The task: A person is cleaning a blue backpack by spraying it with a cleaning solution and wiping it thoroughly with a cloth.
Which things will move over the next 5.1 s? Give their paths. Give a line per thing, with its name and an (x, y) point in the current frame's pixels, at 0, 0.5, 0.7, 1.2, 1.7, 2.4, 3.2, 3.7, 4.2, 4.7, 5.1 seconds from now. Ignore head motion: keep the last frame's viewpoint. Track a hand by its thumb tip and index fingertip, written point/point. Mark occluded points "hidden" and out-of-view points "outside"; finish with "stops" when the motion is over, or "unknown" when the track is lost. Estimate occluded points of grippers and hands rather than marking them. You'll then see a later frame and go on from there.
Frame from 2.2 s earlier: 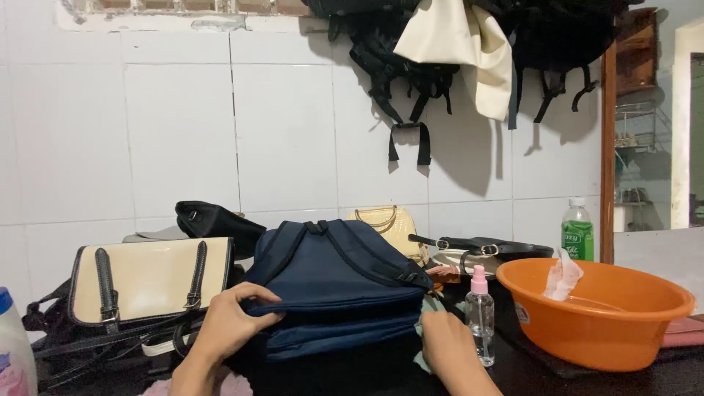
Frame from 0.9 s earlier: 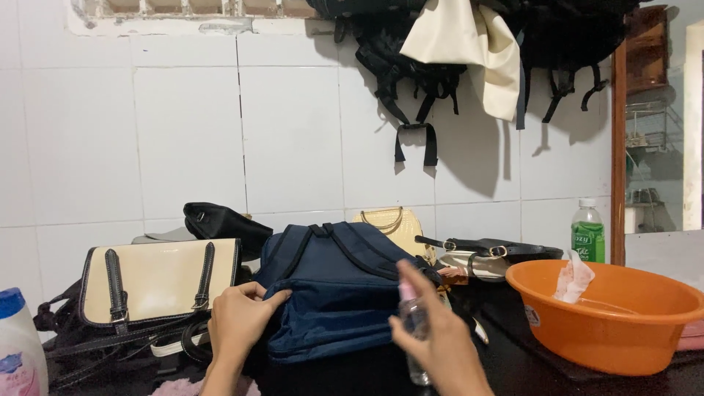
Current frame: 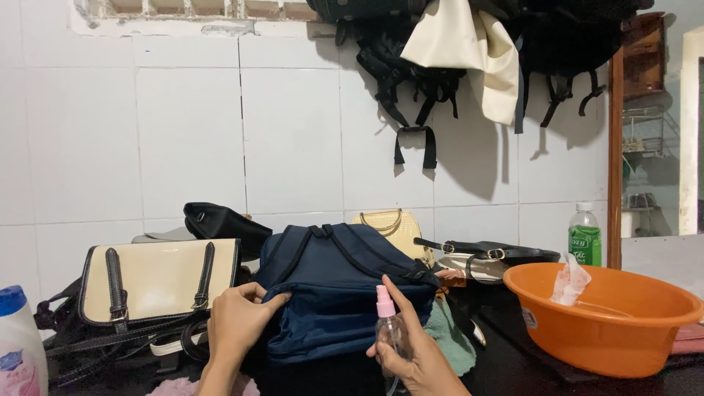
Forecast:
clear spray bottle with pink top: (392, 343) (400, 342) (399, 342) (391, 338) (392, 338) (409, 341) (379, 338) (455, 320) (512, 329) (507, 323) (507, 323)
green cleaning cloth: (449, 337) (449, 337) (449, 337) (449, 337) (449, 337) (449, 337) (449, 337) (449, 337) (449, 337) (448, 345) (433, 316)
left hand: (288, 294)/(262, 314) (290, 294)/(266, 314) (290, 295)/(266, 314) (290, 295)/(266, 314) (290, 295)/(268, 313) (291, 295)/(268, 314) (289, 306)/(271, 316) (284, 312)/(273, 317) (285, 312)/(275, 316) (282, 302)/(269, 318) (291, 324)/(282, 328)
right hand: (375, 338)/(387, 278) (383, 340)/(395, 278) (388, 336)/(392, 281) (385, 336)/(379, 274) (384, 330)/(382, 283) (401, 336)/(403, 280) (377, 337)/(365, 281) (436, 323)/(451, 263) (488, 324)/(529, 272) (441, 357)/(453, 341) (437, 304)/(440, 306)

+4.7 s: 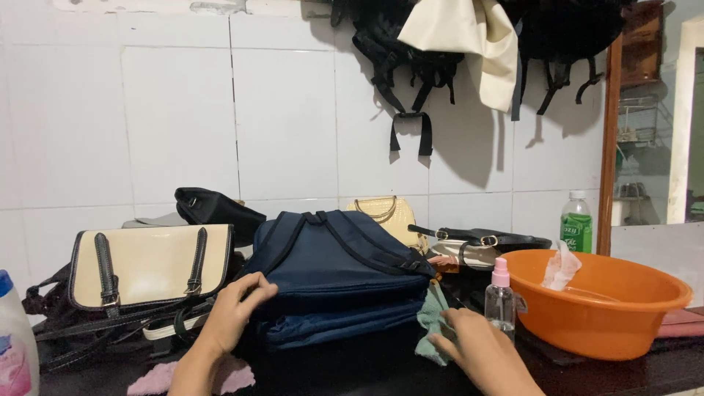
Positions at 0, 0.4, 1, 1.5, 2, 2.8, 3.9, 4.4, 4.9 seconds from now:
green cleaning cloth: (435, 327) (422, 299) (298, 324) (358, 315) (405, 296) (361, 265) (359, 267) (358, 289) (279, 298)
left hand: (274, 286)/(260, 302) (283, 308)/(274, 312) (283, 315)/(275, 309) (284, 312)/(275, 311) (285, 311)/(276, 311) (287, 308)/(279, 309) (286, 309)/(276, 310) (284, 312)/(276, 312) (259, 282)/(267, 291)
right hand: (430, 339)/(442, 324) (427, 289)/(430, 291) (310, 309)/(320, 317) (374, 306)/(382, 312) (388, 283)/(378, 289) (378, 280)/(370, 274) (372, 274)/(370, 277) (371, 297)/(358, 294) (296, 307)/(277, 303)

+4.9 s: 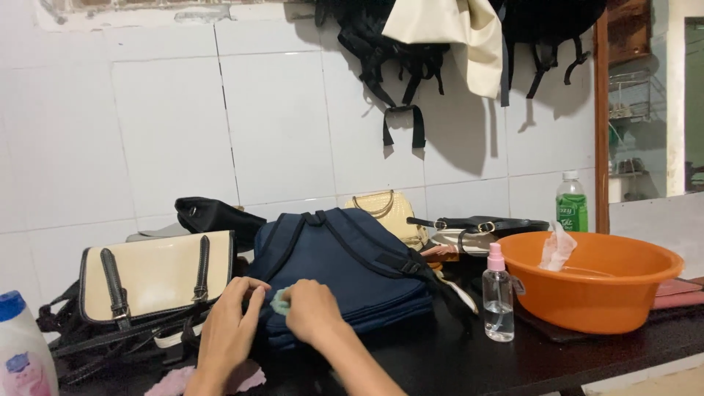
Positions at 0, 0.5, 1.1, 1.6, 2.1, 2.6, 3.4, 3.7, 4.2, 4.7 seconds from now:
navy blue backpack: (338, 275) (336, 275) (333, 273) (333, 273) (331, 275) (342, 276) (352, 273) stops
green cleaning cloth: (282, 301) (309, 307) (400, 278) (399, 277) (294, 295) (304, 300) (314, 280) (304, 285) (324, 304) (303, 290)
left hand: (261, 287)/(270, 295) (254, 287)/(269, 298) (260, 289)/(270, 300) (243, 287)/(256, 298) (247, 286)/(254, 295) (300, 294)/(306, 291) (337, 279)/(308, 291) (328, 276)/(297, 304) (323, 298)/(309, 302) (348, 293)/(335, 294)
right hand: (301, 309)/(281, 307) (325, 324)/(311, 314) (428, 298)/(409, 294) (424, 299)/(409, 297) (319, 307)/(308, 308) (372, 287)/(364, 281) (385, 318)/(382, 312) stops

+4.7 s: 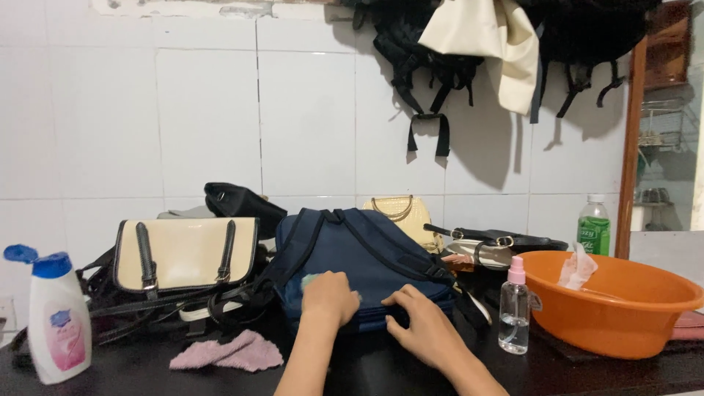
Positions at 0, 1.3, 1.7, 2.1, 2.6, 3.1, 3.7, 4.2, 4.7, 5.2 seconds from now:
green cleaning cloth: (312, 284) (356, 297) (319, 294) (313, 295) (233, 303) (247, 328) (238, 314) (337, 261) (257, 292) (303, 319)
left hand: (355, 291)/(342, 290) (355, 287)/(342, 290) (316, 286)/(306, 295) (339, 313)/(340, 316) (234, 309)/(232, 289) (250, 320)/(245, 307) (227, 305)/(228, 294) (329, 250)/(335, 242) (260, 274)/(247, 250) (301, 302)/(296, 293)
right hand: (386, 319)/(383, 309) (385, 322)/(380, 310) (383, 321)/(376, 309) (385, 320)/(384, 313) (385, 321)/(382, 313) (386, 321)/(382, 312) (388, 320)/(382, 311) (391, 319)/(384, 309) (405, 306)/(388, 305) (361, 332)/(351, 314)

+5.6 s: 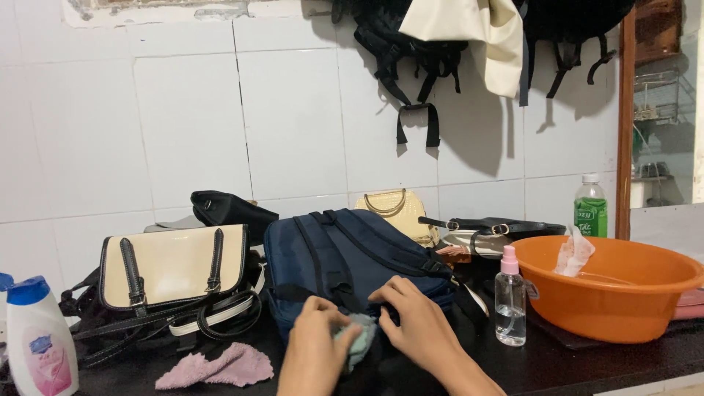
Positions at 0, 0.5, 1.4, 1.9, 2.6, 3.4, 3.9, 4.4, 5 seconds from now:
green cleaning cloth: (356, 340) (354, 368) (342, 303) (358, 318) (351, 328) (366, 333) (291, 360) (247, 366) (260, 373)
left hand: (359, 332)/(350, 328) (355, 373)/(352, 353) (341, 292)/(331, 290) (365, 307)/(358, 300) (352, 312)/(328, 298) (369, 326)/(323, 298) (295, 364)/(276, 310) (257, 362)/(245, 350) (265, 378)/(253, 357)
right hand: (382, 311)/(373, 305) (386, 310)/(376, 305) (360, 327)/(366, 332) (374, 330)/(384, 335) (349, 298)/(373, 318) (344, 261)/(352, 267) (359, 253)/(361, 260) (362, 278)/(362, 282) (319, 294)/(300, 278)

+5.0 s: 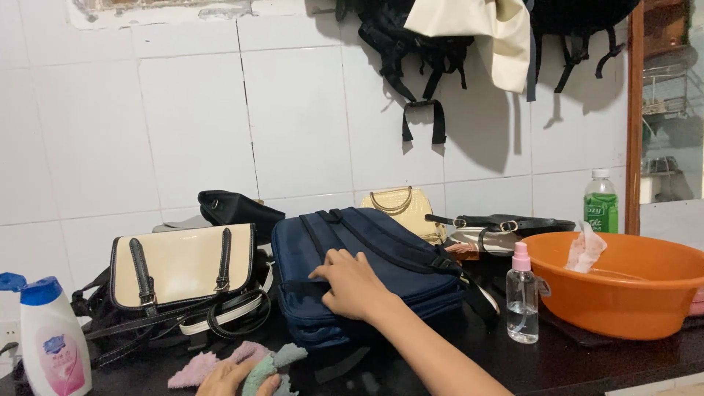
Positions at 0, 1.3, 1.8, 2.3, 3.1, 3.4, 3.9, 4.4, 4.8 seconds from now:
green cleaning cloth: (272, 371) (260, 366) (283, 352) (311, 324) (342, 279) (339, 284) (317, 287) (261, 279) (231, 247)
left hand: (277, 375)/(264, 355) (266, 371)/(258, 363) (288, 352)/(284, 337) (308, 326)/(310, 306) (335, 291)/(338, 280) (317, 283)/(325, 284) (296, 280)/(309, 278) (240, 282)/(252, 276) (235, 255)/(231, 249)
right hand: (331, 291)/(311, 275) (334, 292)/(346, 280) (350, 260)/(351, 264) (340, 295)/(340, 280) (347, 284)/(351, 282) (345, 292)/(347, 281) (340, 293)/(341, 287) (353, 285)/(350, 287) (358, 275)/(367, 270)

